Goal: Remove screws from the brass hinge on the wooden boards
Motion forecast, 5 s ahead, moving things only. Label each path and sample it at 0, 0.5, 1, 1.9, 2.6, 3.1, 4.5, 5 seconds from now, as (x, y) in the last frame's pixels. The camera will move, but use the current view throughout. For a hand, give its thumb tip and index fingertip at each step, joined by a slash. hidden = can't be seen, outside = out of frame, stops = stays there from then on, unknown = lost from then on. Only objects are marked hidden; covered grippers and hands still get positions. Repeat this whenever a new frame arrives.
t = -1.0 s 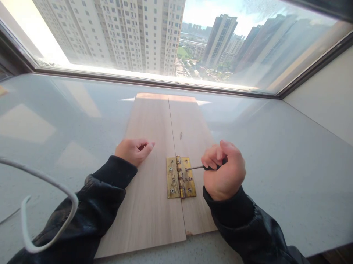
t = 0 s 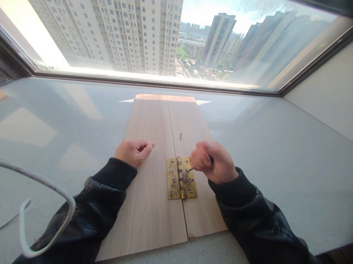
right hand: (203, 141)/(210, 163) (209, 144)/(214, 165) (215, 138)/(212, 157) (226, 139)/(218, 156) (219, 140)/(212, 153) (206, 143)/(212, 169) (208, 142)/(210, 159) (204, 143)/(204, 159)

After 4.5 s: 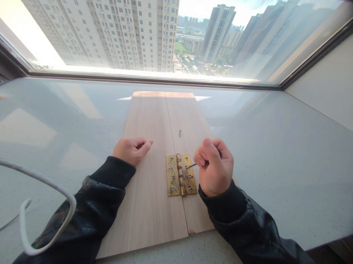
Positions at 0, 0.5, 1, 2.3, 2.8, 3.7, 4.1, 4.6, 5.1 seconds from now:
right hand: (206, 138)/(209, 155) (202, 140)/(203, 156) (198, 159)/(220, 163) (203, 163)/(210, 168) (200, 159)/(209, 167) (201, 158)/(208, 165) (200, 158)/(211, 167) (200, 156)/(208, 164) (199, 154)/(216, 162)

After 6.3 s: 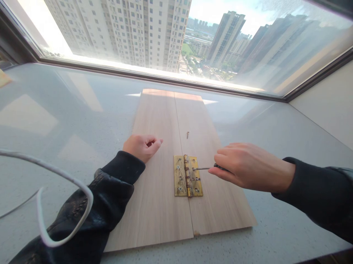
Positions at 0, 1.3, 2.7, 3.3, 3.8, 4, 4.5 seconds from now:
black-handled screwdriver: (214, 168) (216, 164) (215, 165) (217, 168) (213, 171) (214, 160) (199, 165)
right hand: (211, 169)/(227, 171) (213, 160)/(217, 167) (214, 163)/(217, 168) (218, 166)/(211, 162) (220, 175)/(214, 169) (217, 167)/(218, 171) (200, 168)/(205, 173)

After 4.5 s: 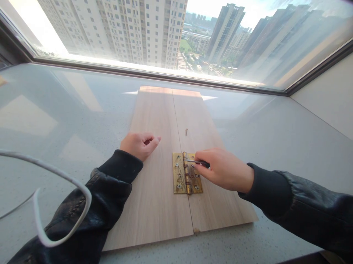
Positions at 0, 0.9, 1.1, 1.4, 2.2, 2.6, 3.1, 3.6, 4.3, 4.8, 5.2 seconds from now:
black-handled screwdriver: (199, 162) (200, 161) (200, 158) (203, 131) (218, 153) (222, 161) (219, 160) (218, 160) (218, 163) stops
small metal screw: (194, 166) (193, 166) (194, 163) (193, 140) (191, 137) stops
right hand: (199, 165)/(205, 170) (194, 164)/(208, 172) (199, 162)/(202, 165) (197, 139)/(197, 140) (225, 154)/(226, 150) (226, 154)/(226, 150) (224, 154)/(222, 150) (222, 155)/(221, 150) (220, 159)/(222, 151) (225, 160)/(227, 151) (223, 161)/(225, 152)

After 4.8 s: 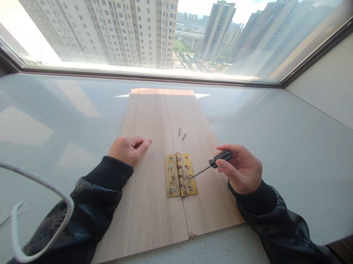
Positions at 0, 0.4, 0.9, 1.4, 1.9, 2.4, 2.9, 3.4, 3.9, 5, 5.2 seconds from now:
black-handled screwdriver: (212, 164) (212, 164) (212, 164) (213, 167) (215, 170) (228, 170) (219, 164) (217, 164) (212, 172) (209, 177) (206, 175)
left hand: (150, 141)/(144, 151) (151, 141)/(141, 153) (151, 142)/(141, 153) (154, 146)/(149, 149) (154, 146)/(149, 151) (154, 146)/(150, 151) (157, 148)/(144, 157) stops
right hand: (216, 159)/(218, 149) (215, 160)/(216, 150) (214, 161)/(216, 151) (215, 166)/(220, 152) (217, 169)/(221, 155) (239, 162)/(231, 156) (228, 157)/(221, 148) (225, 161)/(227, 152) (216, 170)/(219, 159) (215, 177)/(210, 169) (208, 178)/(206, 168)

